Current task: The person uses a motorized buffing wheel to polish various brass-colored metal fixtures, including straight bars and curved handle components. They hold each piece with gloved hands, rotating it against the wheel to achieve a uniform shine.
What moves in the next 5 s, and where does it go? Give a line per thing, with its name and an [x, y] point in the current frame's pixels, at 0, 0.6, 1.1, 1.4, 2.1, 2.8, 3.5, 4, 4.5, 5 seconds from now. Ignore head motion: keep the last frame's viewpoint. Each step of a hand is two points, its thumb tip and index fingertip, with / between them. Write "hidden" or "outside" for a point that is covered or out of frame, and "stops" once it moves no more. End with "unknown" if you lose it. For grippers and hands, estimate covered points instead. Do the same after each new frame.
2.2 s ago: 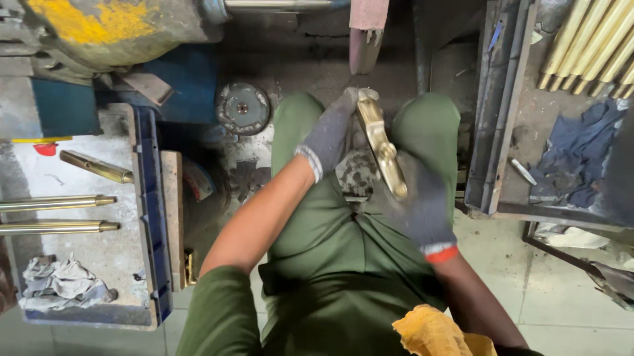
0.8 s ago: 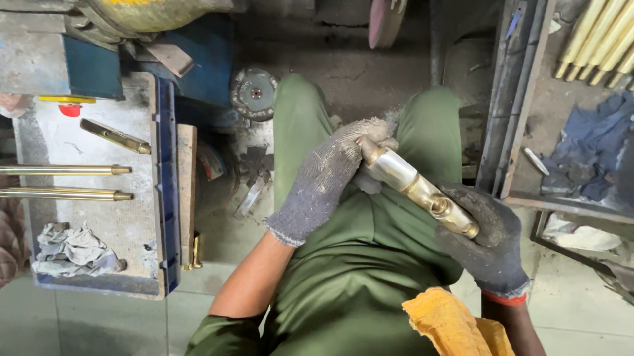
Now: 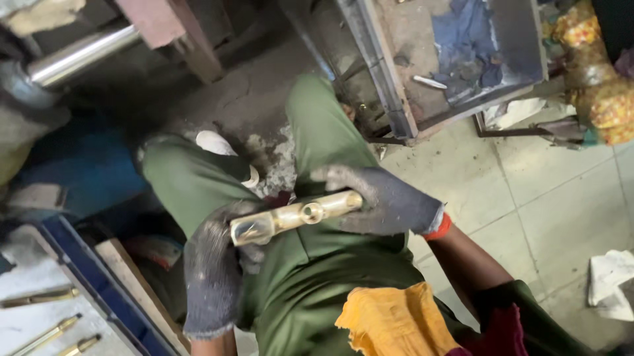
short brass faucet body with holes: [295, 216] [256, 173] [277, 169] [261, 191] [240, 199] [222, 186] outside outside outside outside
brown polishing compound block: hidden hidden [403, 115] [291, 191] [255, 223] [311, 210] [253, 173] [237, 175] [221, 173] [271, 128]
left hand: [218, 217]/[247, 208] [206, 209]/[221, 185] [229, 202]/[244, 175] [233, 208]/[244, 180] [251, 223]/[224, 211] [171, 235]/[188, 199] outside outside outside [133, 182]/[145, 175]
right hand: [346, 218]/[330, 183] [406, 98]/[409, 93] [416, 123]/[417, 98] [301, 208]/[288, 158] [268, 242]/[249, 211] [316, 226]/[300, 190] [257, 175]/[247, 163] [243, 179]/[234, 169] [242, 184]/[224, 185] [274, 142]/[264, 125]

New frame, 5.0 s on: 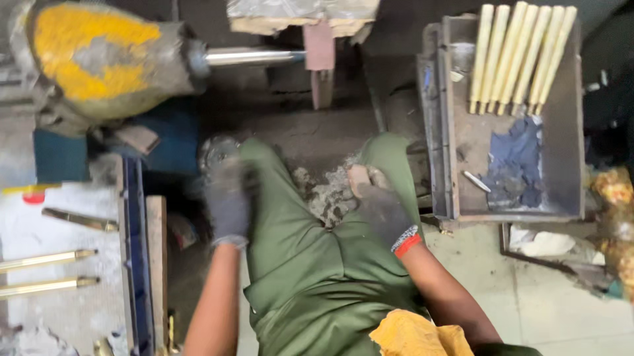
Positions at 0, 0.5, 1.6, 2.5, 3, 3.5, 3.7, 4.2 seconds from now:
brown polishing compound block: [361, 179] [338, 134] hidden hidden hidden hidden hidden hidden
long L-shaped brass spout: [481, 57] [481, 57] [481, 57] [491, 46] [556, 130] [470, 250] [452, 247] [405, 130]
left hand: [235, 172]/[242, 171] [298, 151]/[296, 154] [290, 153]/[284, 155] [270, 164]/[265, 162] [319, 154]/[310, 140] [368, 225]/[371, 208] [332, 206]/[332, 196] [309, 134]/[308, 143]
right hand: [361, 190]/[354, 175] [330, 145]/[340, 124] [453, 190]/[455, 177] [471, 66]/[486, 59] [513, 163]/[506, 142] [458, 232]/[419, 235] [447, 220]/[422, 203] [363, 147]/[363, 130]

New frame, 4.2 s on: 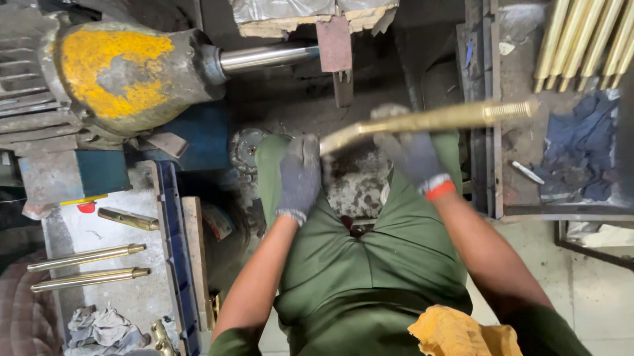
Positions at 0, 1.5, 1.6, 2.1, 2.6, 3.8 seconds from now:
long L-shaped brass spout: [421, 121] [379, 63] [381, 63] [383, 52] [455, 212] [447, 130]
left hand: [313, 135]/[315, 143] [308, 103]/[317, 106] [308, 105]/[315, 107] [322, 105]/[327, 109] [328, 203]/[332, 190] [334, 127]/[343, 136]
right hand: [379, 138]/[377, 120] [371, 69]/[373, 72] [373, 70]/[373, 78] [372, 65]/[379, 78] [392, 206]/[389, 192] [407, 141]/[408, 125]

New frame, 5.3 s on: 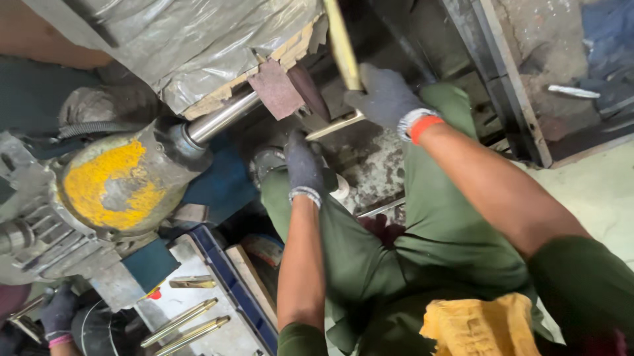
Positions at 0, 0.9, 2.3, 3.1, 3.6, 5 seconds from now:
long L-shaped brass spout: [347, 64] [346, 61] [474, 281] [461, 282] [448, 267] [449, 232]
left hand: [299, 133]/[312, 140] [296, 129]/[309, 130] [322, 279]/[325, 255] [299, 290]/[324, 253] [313, 296]/[328, 255] [323, 232]/[330, 209]
right hand: [348, 98]/[364, 87] [342, 85]/[362, 88] [439, 268]/[430, 237] [449, 280]/[433, 253] [455, 256]/[447, 234] [433, 233]/[425, 225]

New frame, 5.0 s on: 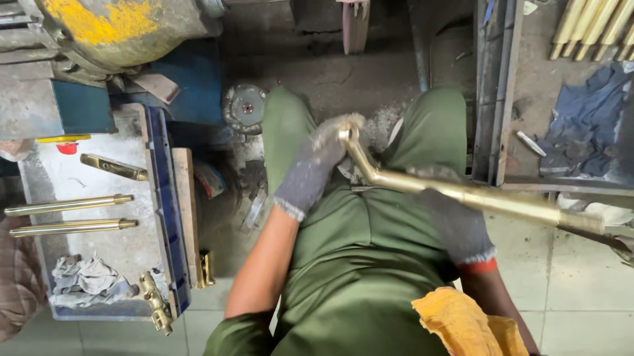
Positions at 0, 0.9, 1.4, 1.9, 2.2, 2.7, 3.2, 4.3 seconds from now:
long L-shaped brass spout: [451, 192] [428, 207] [371, 137] [358, 79] [359, 84] [365, 103] [359, 74] [375, 73]
left hand: [345, 142]/[357, 129] [412, 210]/[407, 156] [297, 161]/[309, 145] [291, 95]/[309, 89] [293, 98]/[311, 95] [287, 121]/[308, 117] [296, 82]/[314, 80] [322, 68]/[338, 71]
right hand: [426, 197]/[419, 190] [409, 211]/[414, 179] [375, 164]/[381, 138] [349, 97]/[356, 91] [355, 105]/[359, 99] [365, 120]/[366, 102] [356, 86]/[359, 84] [367, 92]/[367, 88]

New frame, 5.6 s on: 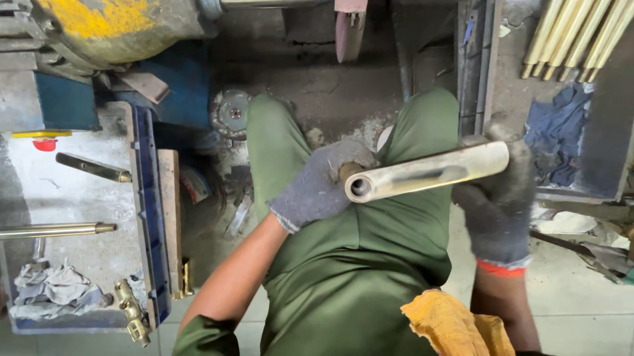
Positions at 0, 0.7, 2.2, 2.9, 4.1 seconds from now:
long L-shaped brass spout: [416, 174] [354, 85] [355, 117] [386, 186] [356, 86]
left hand: [366, 185]/[369, 166] [350, 98]/[345, 103] [337, 126]/[336, 118] [356, 192]/[352, 170] [337, 94]/[340, 82]
right hand: [453, 186]/[483, 139] [397, 89]/[398, 80] [398, 126]/[398, 110] [432, 186]/[440, 165] [388, 97]/[387, 82]

